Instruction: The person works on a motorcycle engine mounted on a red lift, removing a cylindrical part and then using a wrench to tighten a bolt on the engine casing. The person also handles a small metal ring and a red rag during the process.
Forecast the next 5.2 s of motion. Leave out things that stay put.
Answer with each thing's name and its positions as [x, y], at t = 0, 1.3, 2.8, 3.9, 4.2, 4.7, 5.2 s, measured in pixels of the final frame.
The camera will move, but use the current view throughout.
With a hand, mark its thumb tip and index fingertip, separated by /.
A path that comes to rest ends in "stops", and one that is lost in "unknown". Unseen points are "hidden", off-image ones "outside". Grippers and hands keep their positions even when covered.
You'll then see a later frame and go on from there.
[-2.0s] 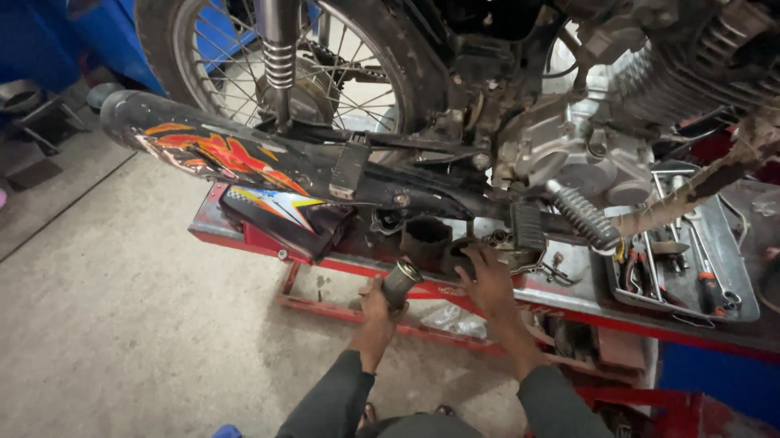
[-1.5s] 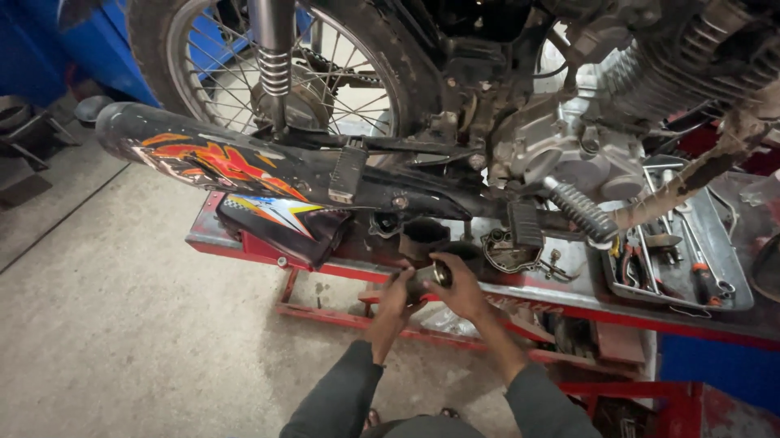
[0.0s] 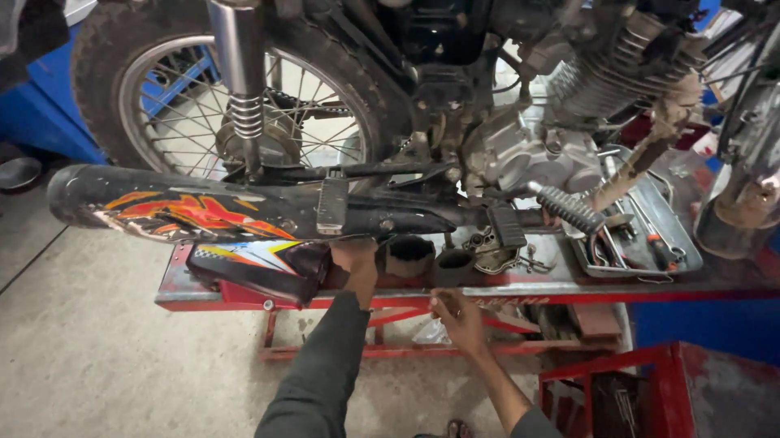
left hand: [367, 239]/[345, 238] [376, 251]/[373, 253] [504, 264]/[503, 267] [752, 148]/[756, 142] [639, 169]/[635, 156] [579, 209]/[583, 196] [585, 213]/[577, 206]
right hand: [432, 301]/[433, 293] [454, 280]/[449, 281] [557, 285]/[555, 292] [684, 177]/[673, 181] [696, 169]/[681, 174] [664, 191]/[648, 197] [651, 192]/[635, 200]

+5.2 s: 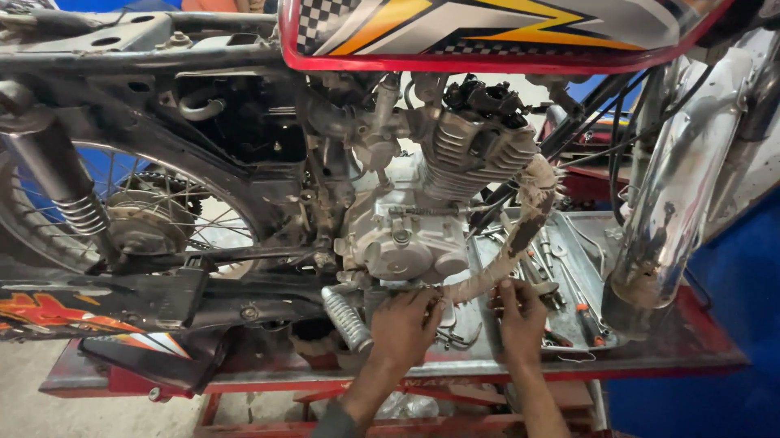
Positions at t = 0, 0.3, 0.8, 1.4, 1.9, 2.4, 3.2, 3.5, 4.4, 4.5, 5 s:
left hand: [441, 304]/[436, 296] [441, 304]/[437, 296] [441, 307]/[438, 292] [440, 304]/[435, 295] [433, 331]/[435, 325] outside outside outside [63, 162]/[65, 168] [88, 150]/[91, 156] [205, 109]/[207, 114]
right hand: [506, 281]/[495, 289] [492, 299]/[485, 304] [475, 316]/[467, 323] [499, 316]/[491, 322] [457, 335]/[450, 345] [271, 401]/[276, 406] outside outside [87, 171]/[87, 175] [107, 157]/[108, 161] [208, 135]/[211, 136]

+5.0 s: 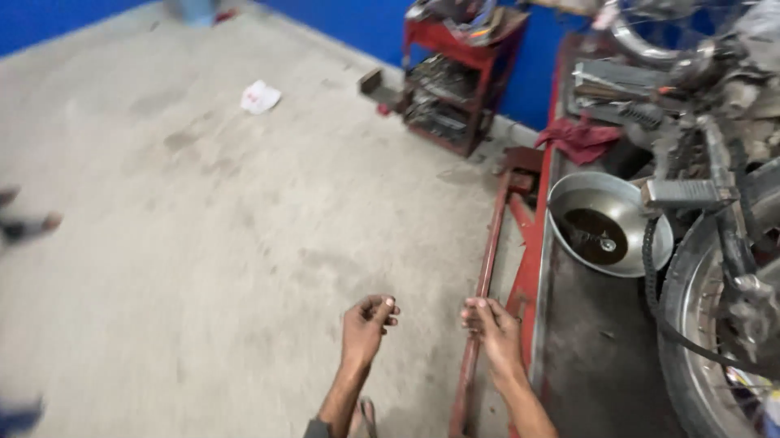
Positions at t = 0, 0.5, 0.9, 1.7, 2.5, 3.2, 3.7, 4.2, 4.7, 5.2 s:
long offset ring wrench: hidden hidden hidden [662, 103] [662, 103] [662, 103] [662, 103] [662, 103] [656, 106] [630, 85]
left hand: [390, 300]/[392, 303] [469, 148]/[470, 155] [556, 84]/[557, 88] [696, 21]/[678, 53] [715, 10]/[691, 51] [707, 25]/[686, 63] [639, 76]/[634, 91] [598, 70]/[597, 75] [603, 67]/[601, 73] [603, 66]/[604, 71]
right hand: [480, 301]/[467, 302] [532, 168]/[528, 169] [608, 64]/[612, 65] [710, 16]/[696, 56] [715, 23]/[695, 65] [715, 21]/[699, 58] [647, 81]/[643, 95] [627, 109]/[634, 113] [633, 115]/[636, 121] [621, 92]/[618, 98]

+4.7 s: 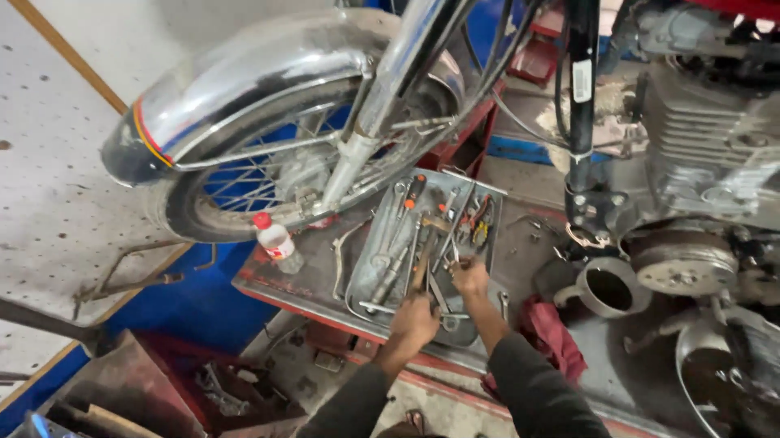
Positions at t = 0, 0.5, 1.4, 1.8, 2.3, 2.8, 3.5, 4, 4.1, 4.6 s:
long offset ring wrench: [453, 237] [444, 267] [482, 260] [622, 291] outside outside outside outside outside outside
round metal flywheel: [682, 264] [682, 264] [682, 264] [682, 264] [682, 264] [682, 264] [682, 264] [712, 266] [717, 266] [729, 265]
left hand: [438, 309]/[430, 305] [437, 308]/[428, 301] [478, 252]/[485, 253] [535, 236]/[535, 218] [688, 312]/[684, 292] [697, 292]/[674, 288] [717, 290]/[678, 252] [711, 288]/[658, 259] [709, 288]/[655, 259] [702, 289]/[656, 271]
right hand: [455, 263]/[461, 261] [449, 280]/[449, 282] [504, 304]/[498, 314] [708, 342]/[683, 313] outside outside outside outside outside outside

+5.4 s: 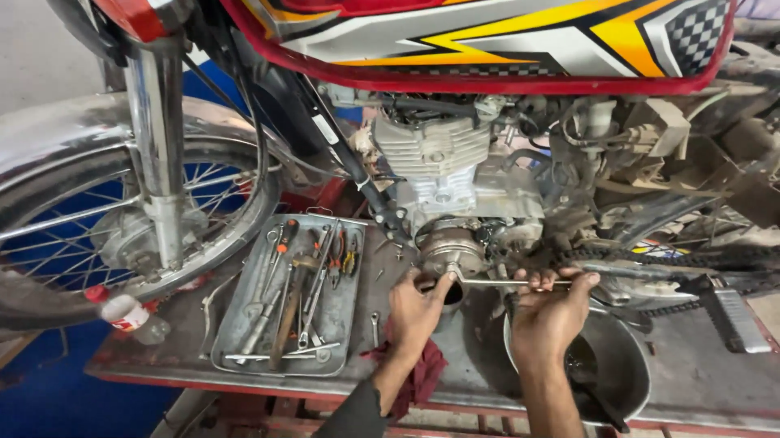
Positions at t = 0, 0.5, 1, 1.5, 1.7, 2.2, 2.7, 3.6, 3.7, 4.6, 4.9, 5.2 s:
long offset ring wrench: [518, 282] [521, 283] [515, 269] [386, 268] [389, 278] [440, 298] [441, 290] [525, 269] [525, 274] [413, 239] [387, 254] [385, 265]
left hand: [450, 275]/[434, 278] [454, 269]/[422, 269] [453, 274]/[434, 289] [451, 288]/[445, 279] [460, 284]/[461, 277] [453, 284]/[487, 303] [432, 305]/[440, 308] [453, 273]/[424, 282] [453, 271]/[421, 276] [441, 288]/[442, 297] [459, 284]/[461, 293] [467, 277]/[473, 286]
right hand: [594, 275]/[562, 276] [587, 276]/[568, 281] [571, 243]/[551, 259] [361, 276]/[357, 255] [348, 297]/[331, 284] [392, 312]/[393, 313] [436, 252]/[416, 260] [598, 267]/[568, 253] [596, 270]/[570, 255] [400, 243]/[399, 225] [365, 257]/[365, 235] [350, 267]/[353, 252]

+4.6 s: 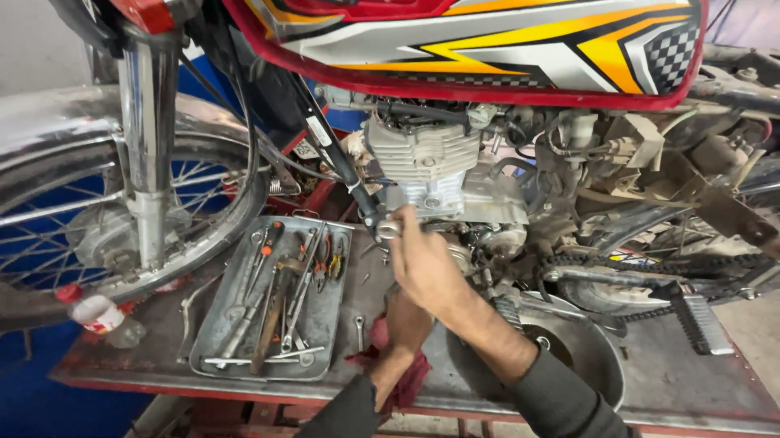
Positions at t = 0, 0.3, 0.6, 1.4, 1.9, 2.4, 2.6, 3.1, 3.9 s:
long offset ring wrench: [402, 243] [376, 258] [373, 269] [423, 303] [419, 308] [472, 293] [504, 295] [514, 296] [455, 253]
left hand: [427, 293]/[428, 301] [445, 289]/[447, 298] [453, 282]/[458, 292] [458, 283]/[469, 289] [453, 282]/[467, 287] [423, 291]/[427, 294] [433, 282]/[417, 282] [445, 281]/[413, 278] [434, 284]/[430, 305]
right hand: [391, 246]/[390, 229] [355, 260]/[356, 238] [340, 269]/[343, 255] [398, 326]/[402, 330] [385, 331]/[391, 336] [490, 281]/[458, 283] [569, 299]/[534, 291] [576, 299]/[553, 288] [428, 237]/[441, 231]

